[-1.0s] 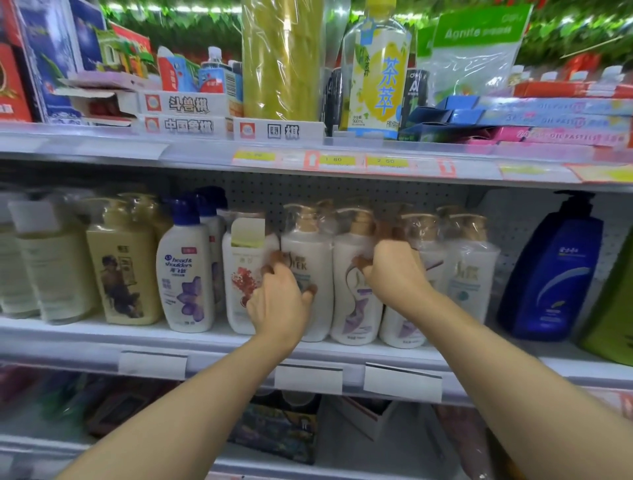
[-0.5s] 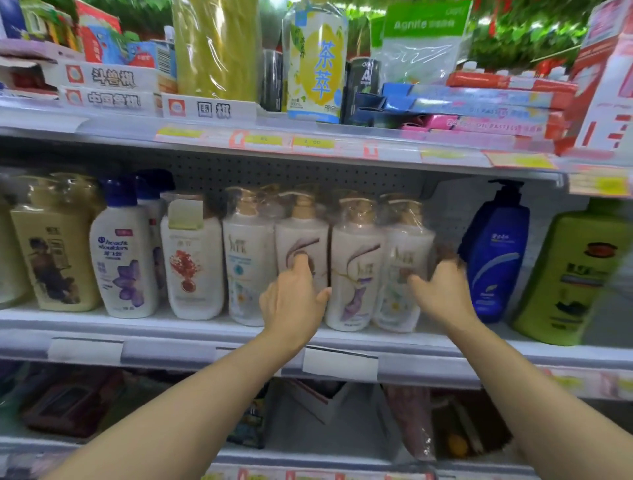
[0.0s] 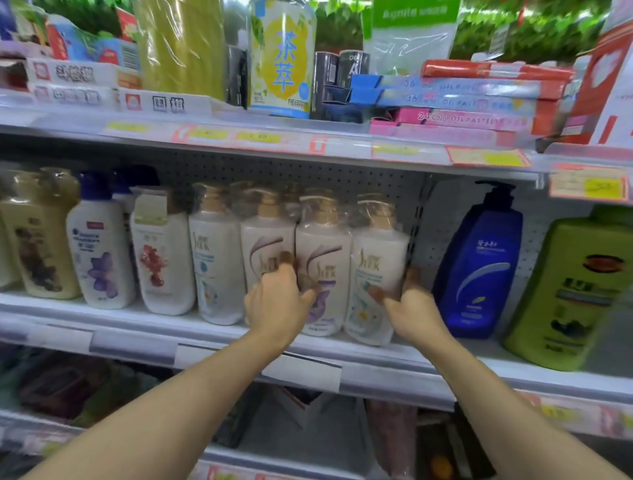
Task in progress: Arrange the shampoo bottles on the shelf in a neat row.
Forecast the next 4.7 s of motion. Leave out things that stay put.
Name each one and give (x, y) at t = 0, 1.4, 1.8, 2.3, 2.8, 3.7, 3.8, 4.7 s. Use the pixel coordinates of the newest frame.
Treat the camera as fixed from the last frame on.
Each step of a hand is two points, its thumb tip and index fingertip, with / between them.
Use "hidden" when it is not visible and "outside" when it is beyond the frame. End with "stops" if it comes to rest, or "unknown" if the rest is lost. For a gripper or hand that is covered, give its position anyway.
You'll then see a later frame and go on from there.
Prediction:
dark blue pump shampoo bottle: (479, 267) (475, 266) (462, 271) (451, 275) (444, 276) (448, 272) stops
large green shampoo bottle: (576, 291) (576, 291) (576, 291) (576, 291) (576, 291) (556, 286) (556, 287) (520, 285)
left hand: (313, 282)/(291, 280) (469, 307)/(443, 259) (450, 284)/(428, 265) (444, 273)/(423, 268) (436, 280)/(415, 274) (516, 310)/(497, 281) (512, 313)/(492, 285) (475, 328)/(465, 303)
right hand: (369, 286)/(390, 280) (498, 332)/(491, 323) (493, 349)/(489, 291) (475, 346)/(478, 294) (462, 351)/(472, 295) (553, 332)/(574, 300) (552, 331)/(571, 301) (523, 347)/(536, 324)

